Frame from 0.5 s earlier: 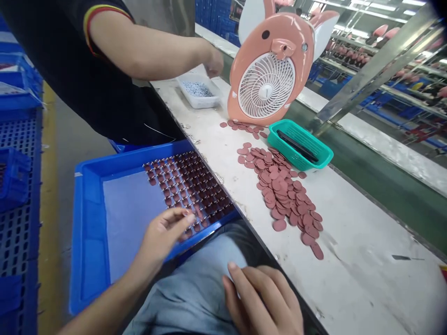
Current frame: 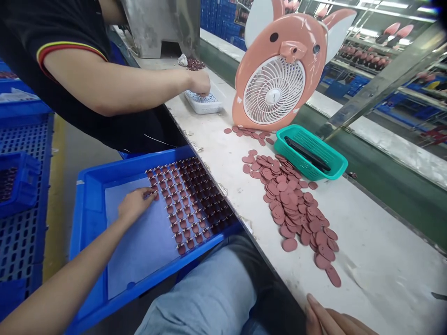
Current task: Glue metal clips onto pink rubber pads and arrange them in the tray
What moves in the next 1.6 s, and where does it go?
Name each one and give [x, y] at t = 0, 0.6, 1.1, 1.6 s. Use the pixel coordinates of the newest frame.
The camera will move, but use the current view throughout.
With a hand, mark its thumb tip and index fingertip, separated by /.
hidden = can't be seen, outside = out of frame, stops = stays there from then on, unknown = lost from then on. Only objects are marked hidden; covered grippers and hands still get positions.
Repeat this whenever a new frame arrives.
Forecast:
pink oval rubber pad: [154, 195] [163, 196] stops
white glue bottle: hidden hidden [435, 323] outside
left hand: [157, 194]/[153, 192] [210, 203]/[207, 194] [277, 278]/[286, 280] outside

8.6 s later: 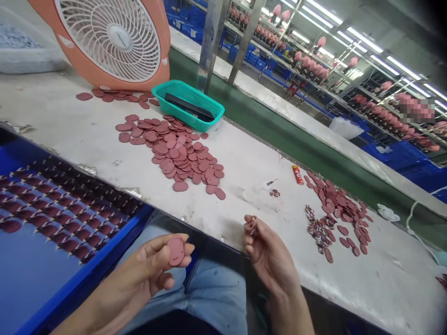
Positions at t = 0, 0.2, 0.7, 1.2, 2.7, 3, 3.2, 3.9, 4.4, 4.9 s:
pink oval rubber pad: [175, 251] [177, 255] [173, 267] [172, 267] [164, 290] [164, 278] [163, 276] [169, 273] [166, 269] [163, 267]
shiny metal clip: [251, 226] [225, 237] [190, 258] [180, 264] [170, 323] [170, 299] [173, 288] [172, 283] [170, 279] [167, 274]
left hand: [178, 246]/[179, 238] [181, 245]/[184, 242] [170, 260]/[185, 262] [171, 259]/[184, 263] [160, 303]/[174, 288] [162, 282]/[174, 281] [159, 272]/[172, 277] [172, 274]/[172, 285] [165, 269]/[173, 275] [162, 262]/[171, 266]
right hand: [260, 222]/[246, 219] [229, 239]/[221, 226] [191, 268]/[188, 258] [183, 272]/[173, 265] unknown

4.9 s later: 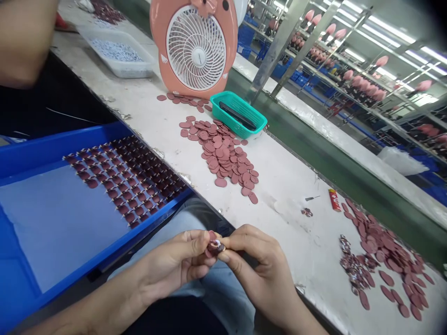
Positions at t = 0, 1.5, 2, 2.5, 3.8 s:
pink oval rubber pad: [211, 240] [91, 191] [96, 189] [101, 186] [101, 186]
shiny metal clip: [217, 246] [87, 189] hidden hidden hidden
left hand: [215, 235]/[213, 243] [90, 190]/[86, 188] unknown

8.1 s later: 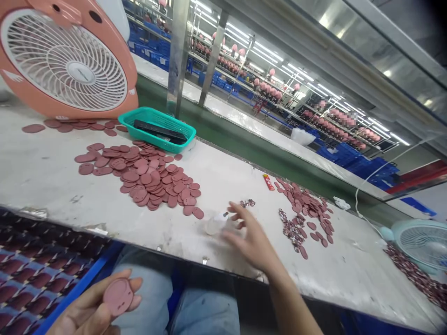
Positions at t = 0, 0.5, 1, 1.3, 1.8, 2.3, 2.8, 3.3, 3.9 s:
pink oval rubber pad: hidden [131, 299] [138, 332] outside [134, 334] [132, 333] outside outside [122, 331]
shiny metal clip: [251, 202] [249, 203] [150, 319] outside outside outside outside outside outside
right hand: [228, 224]/[229, 206] [250, 201]/[248, 202] [160, 325]/[159, 319] outside/[144, 334] outside outside outside outside/[115, 328] outside

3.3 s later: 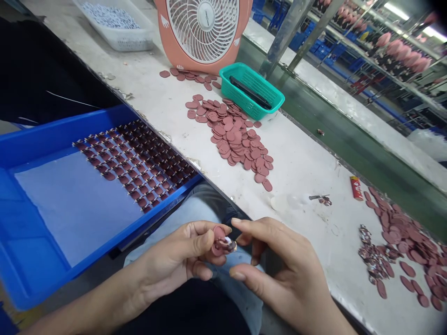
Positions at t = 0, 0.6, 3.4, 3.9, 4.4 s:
pink oval rubber pad: [219, 237] [220, 235] [98, 191] [109, 187] hidden
shiny metal clip: [227, 244] [226, 242] [91, 185] [103, 184] hidden
left hand: [218, 236]/[223, 244] [222, 235]/[225, 234] [92, 187]/[91, 189] [111, 187]/[106, 185] [128, 161]/[127, 157]
right hand: [227, 265]/[226, 230] [228, 248]/[224, 249] unknown

